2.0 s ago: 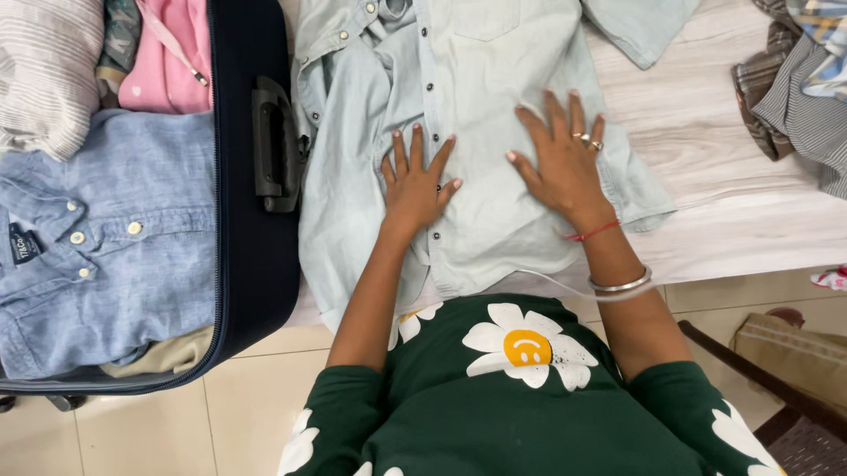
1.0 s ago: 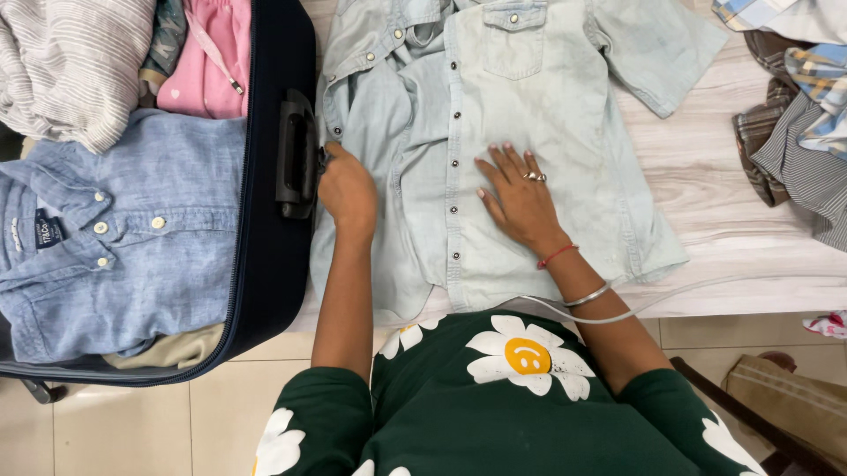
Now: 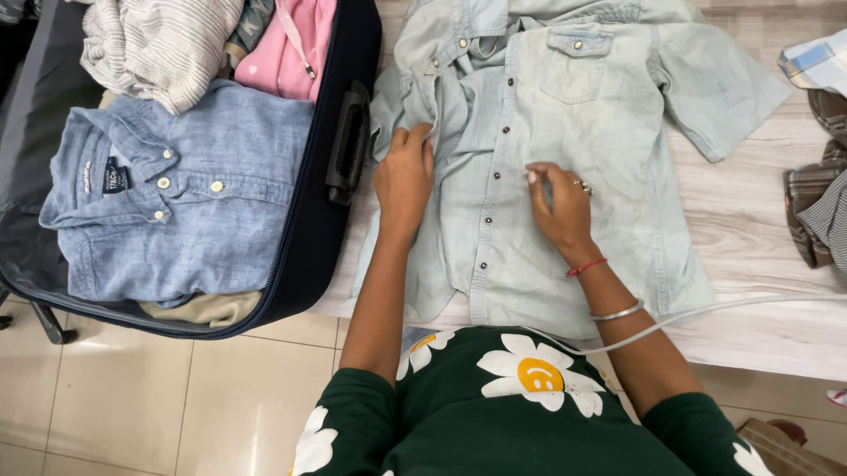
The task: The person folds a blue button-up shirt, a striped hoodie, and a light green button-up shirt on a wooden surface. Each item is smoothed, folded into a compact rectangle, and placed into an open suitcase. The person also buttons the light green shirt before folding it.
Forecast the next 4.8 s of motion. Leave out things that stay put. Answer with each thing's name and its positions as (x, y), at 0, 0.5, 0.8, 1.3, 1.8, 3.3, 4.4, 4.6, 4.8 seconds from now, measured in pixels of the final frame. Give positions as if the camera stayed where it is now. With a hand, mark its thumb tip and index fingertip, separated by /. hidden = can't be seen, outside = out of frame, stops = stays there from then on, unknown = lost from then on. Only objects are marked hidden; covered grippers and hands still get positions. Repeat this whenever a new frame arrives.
light green button-up shirt: (536, 148) (523, 156) (522, 158) (531, 165) (536, 177) (531, 175) (533, 159) (532, 160) (534, 148)
left hand: (429, 141)/(428, 129) (398, 191)/(390, 159) (388, 244)/(377, 222) (515, 247)/(513, 206) (455, 230)/(455, 221) (455, 82)/(457, 60) (476, 15)/outside (473, 36)/(461, 10) (466, 51)/(462, 37)
right hand: (530, 176)/(526, 167) (423, 72)/(408, 65) (435, 29)/outside (517, 88)/(525, 49) (546, 166)/(554, 151) (568, 55)/(573, 56) (600, 12)/(601, 3) (607, 15)/outside (623, 38)/(628, 31)

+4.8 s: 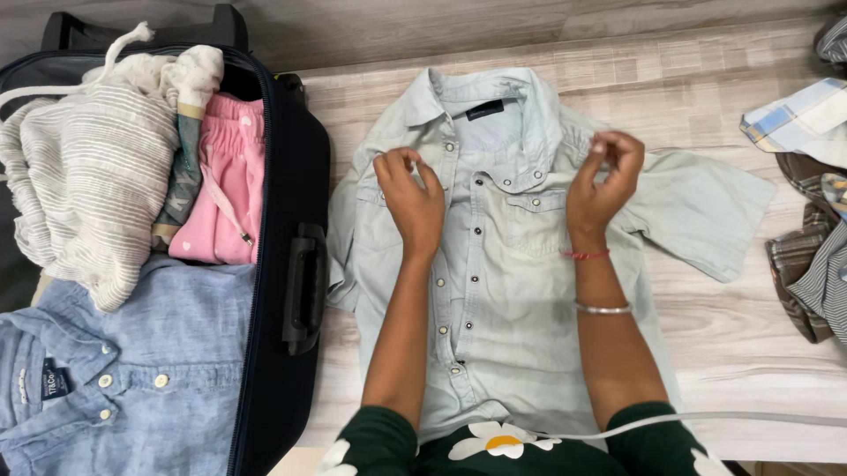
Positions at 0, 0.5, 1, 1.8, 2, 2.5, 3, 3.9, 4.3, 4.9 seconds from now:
left hand: (422, 171)/(415, 160) (469, 185)/(449, 161) (462, 192)/(452, 184) (433, 162)/(425, 164) (454, 181)/(443, 181) (460, 154)/(440, 151) (416, 184)/(411, 188) (459, 171)/(461, 164) (441, 158)/(431, 156) (481, 200)/(485, 188)
right hand: (587, 144)/(591, 139) (543, 181)/(545, 180) (515, 188)/(528, 180) (497, 200)/(489, 188) (494, 198)/(486, 181) (492, 200)/(483, 175) (489, 195)/(485, 176) (497, 198)/(498, 173) (496, 199)/(499, 184) (495, 197)/(494, 173)

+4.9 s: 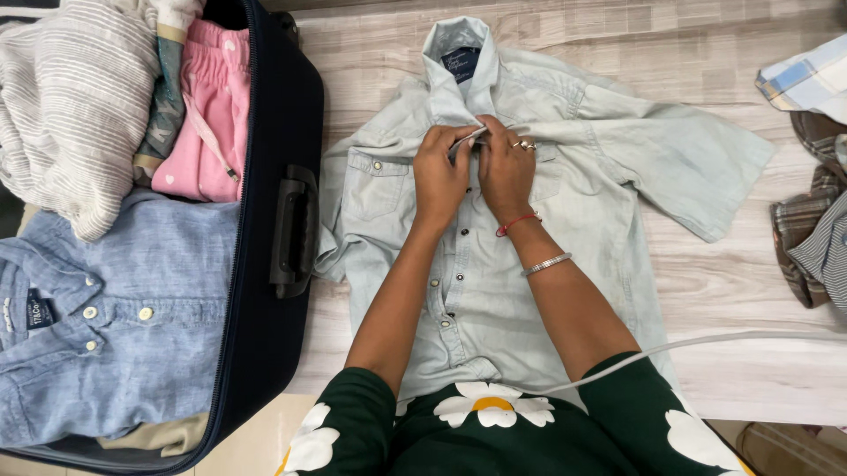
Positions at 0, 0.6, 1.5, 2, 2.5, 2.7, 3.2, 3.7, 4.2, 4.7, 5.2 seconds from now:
light green button-up shirt: (487, 227) (488, 225) (493, 228) (491, 228) (494, 231) (498, 233) (494, 236) (481, 238) (475, 244) stops
left hand: (468, 144)/(473, 131) (458, 136)/(467, 127) (452, 154)/(466, 140) (446, 168)/(440, 150) (440, 152)/(444, 154) (438, 152)/(442, 155) (429, 155)/(438, 158) (443, 168)/(443, 162) (442, 184)/(441, 175) (447, 200)/(449, 185) (450, 205)/(452, 189)
right hand: (485, 144)/(484, 115) (478, 148)/(493, 110) (488, 153)/(480, 140) (479, 158)/(486, 140) (488, 148)/(503, 144) (499, 141)/(507, 136) (471, 140)/(495, 128) (476, 192)/(474, 176) (453, 198)/(465, 185) (454, 199)/(469, 194) (458, 197)/(470, 190)

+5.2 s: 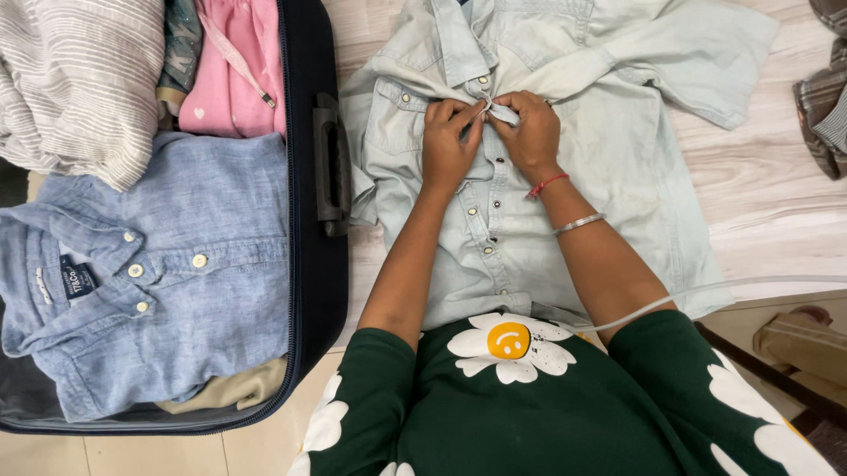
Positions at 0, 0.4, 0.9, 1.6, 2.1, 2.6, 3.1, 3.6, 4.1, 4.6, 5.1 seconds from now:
light green button-up shirt: (510, 161) (515, 164) (521, 163) (517, 160) (518, 160) (522, 154) (520, 159) (520, 164) (524, 170) (524, 167) (523, 148)
left hand: (482, 118)/(484, 99) (486, 114)/(487, 96) (487, 110)/(490, 93) (488, 107)/(489, 92) (490, 104)/(486, 95) (491, 104)/(488, 93) (490, 108)/(491, 97) (497, 116)/(500, 99) (498, 122)/(500, 97) (489, 121)/(494, 92) (487, 93)/(490, 45)
right hand: (486, 114)/(498, 104) (488, 114)/(493, 110) (498, 105)/(495, 103) (499, 99)/(497, 103) (493, 106)/(493, 100) (492, 102)/(504, 99) (493, 104)/(507, 101) (500, 105)/(517, 102) (503, 107)/(520, 105) (513, 96)/(529, 98) (522, 80)/(521, 45)

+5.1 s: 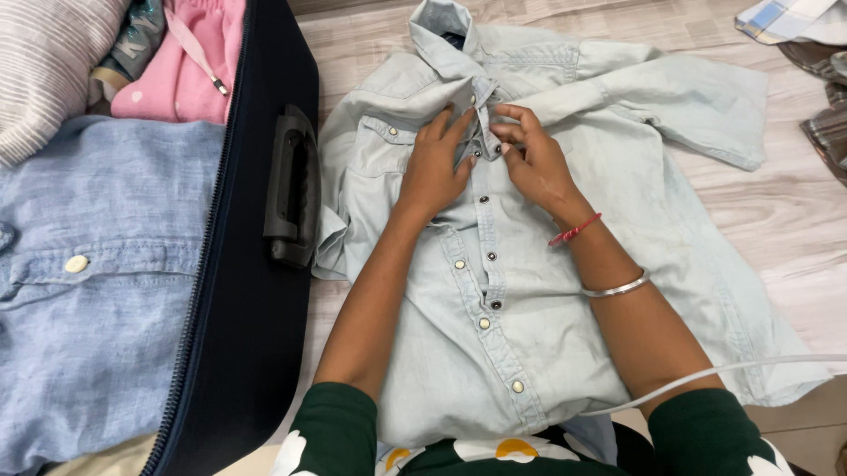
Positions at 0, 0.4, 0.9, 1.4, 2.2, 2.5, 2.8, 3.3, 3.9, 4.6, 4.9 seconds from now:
light green button-up shirt: (513, 218) (508, 198) (505, 187) (501, 190) (505, 191) (506, 192) (504, 192) (511, 195) (495, 190) stops
left hand: (470, 160)/(469, 106) (447, 122)/(444, 109) (434, 97)/(434, 94) (461, 106)/(461, 98) (456, 125)/(464, 114) (456, 122)/(453, 117) (449, 124)/(460, 99) (433, 108)/(450, 83) (436, 156)/(418, 118) (427, 136)/(425, 122) (435, 147)/(441, 131)
right hand: (506, 145)/(501, 109) (478, 121)/(491, 101) (481, 96)/(491, 87) (474, 116)/(479, 100) (479, 120)/(475, 112) (478, 119)/(478, 112) (474, 111)/(486, 90) (498, 154)/(498, 140) (468, 143)/(469, 126) (467, 151)/(451, 147) (470, 147)/(459, 141)

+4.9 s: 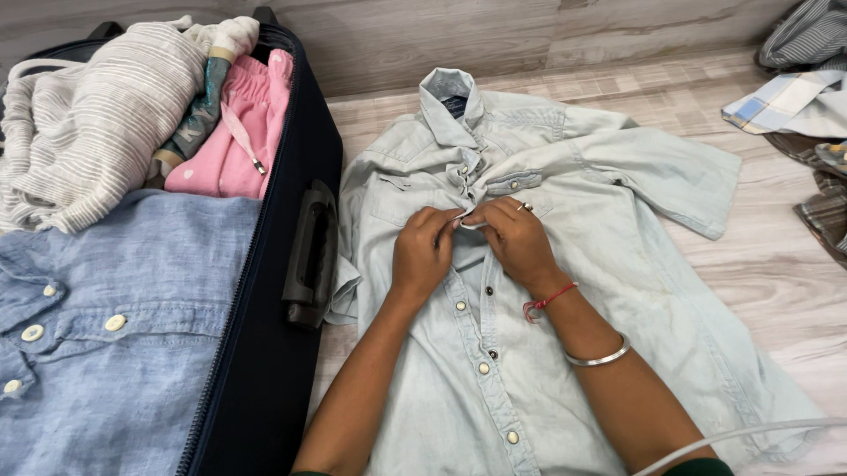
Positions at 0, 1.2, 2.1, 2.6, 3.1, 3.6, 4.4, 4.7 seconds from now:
light green button-up shirt: (510, 264) (502, 263) (505, 264) (507, 265) (509, 255) (509, 242) stops
left hand: (451, 225)/(458, 212) (459, 220)/(463, 210) (453, 224)/(464, 212) (462, 224)/(466, 218) (462, 216)/(461, 177) (467, 237)/(440, 225) (448, 221)/(447, 207) (461, 237)/(472, 220)
right hand: (484, 226)/(474, 221) (487, 229)/(479, 199) (488, 228)/(471, 197) (496, 228)/(476, 214) (485, 227)/(496, 218) (476, 233)/(493, 221) (481, 234)/(479, 228) (479, 234)/(486, 219)

